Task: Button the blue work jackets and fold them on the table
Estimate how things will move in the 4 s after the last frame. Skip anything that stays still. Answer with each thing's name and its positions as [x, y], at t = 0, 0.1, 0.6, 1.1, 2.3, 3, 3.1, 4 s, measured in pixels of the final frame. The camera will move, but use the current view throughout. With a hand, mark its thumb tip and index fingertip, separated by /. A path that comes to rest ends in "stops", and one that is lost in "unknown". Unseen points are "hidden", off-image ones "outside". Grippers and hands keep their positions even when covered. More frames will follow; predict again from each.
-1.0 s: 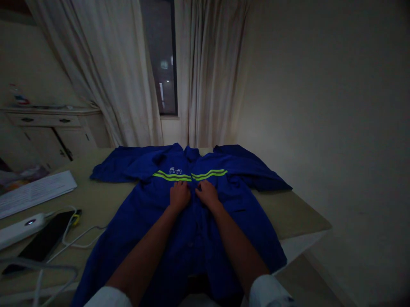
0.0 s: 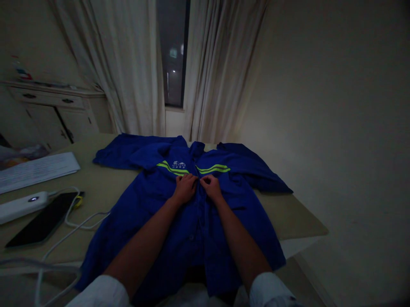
left hand: [196, 182]/[198, 181] [195, 182]/[197, 184] [196, 184]/[197, 187] [194, 185]/[197, 187] [193, 183]/[197, 186] [193, 182]/[198, 181] [193, 183]/[198, 181] [191, 178]/[192, 171]
right hand: [200, 180]/[201, 181] [199, 181]/[200, 182] [201, 183]/[201, 183] [201, 184]/[201, 184] [199, 187]/[198, 188] [199, 183]/[199, 185] [200, 183]/[200, 184] [192, 188]/[193, 172]

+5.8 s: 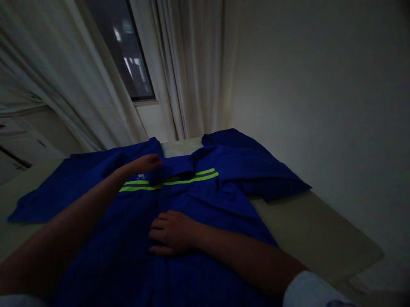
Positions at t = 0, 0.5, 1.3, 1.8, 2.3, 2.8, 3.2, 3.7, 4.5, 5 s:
blue work jacket with neon stripes: [163, 209] [162, 222] [145, 261] [150, 246] [167, 220] [158, 246] [149, 264] [156, 256] stops
left hand: [165, 168]/[162, 169] [174, 187]/[177, 177] outside [193, 296]/[198, 247] [178, 252]/[182, 228] [158, 251]/[170, 231] outside outside/[179, 294] [171, 294]/[177, 294] [171, 287]/[180, 285]
right hand: [148, 256]/[155, 239] [153, 239]/[159, 229] outside unknown

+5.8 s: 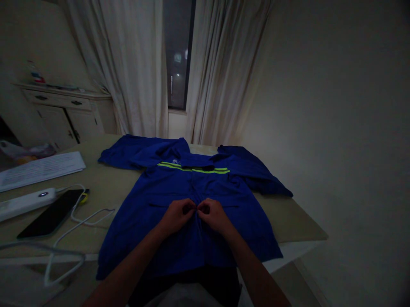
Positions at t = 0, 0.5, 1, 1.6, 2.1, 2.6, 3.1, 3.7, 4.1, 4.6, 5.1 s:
left hand: [193, 210]/[196, 209] [198, 208]/[197, 207] [197, 208]/[194, 202] [195, 208]/[190, 200] [194, 203]/[188, 199] [194, 205]/[189, 199] [192, 218]/[198, 214] [192, 189]/[191, 191] [198, 199]/[198, 198] [195, 198]/[197, 198] [194, 191]/[195, 195]
right hand: [199, 211]/[197, 211] [198, 212]/[197, 212] [199, 212]/[195, 211] [194, 214]/[197, 207] [195, 215]/[194, 212] [195, 216]/[195, 211] [193, 197]/[196, 197] [201, 190]/[200, 189] [201, 187]/[203, 185] [200, 192]/[200, 185] [199, 191]/[200, 184]

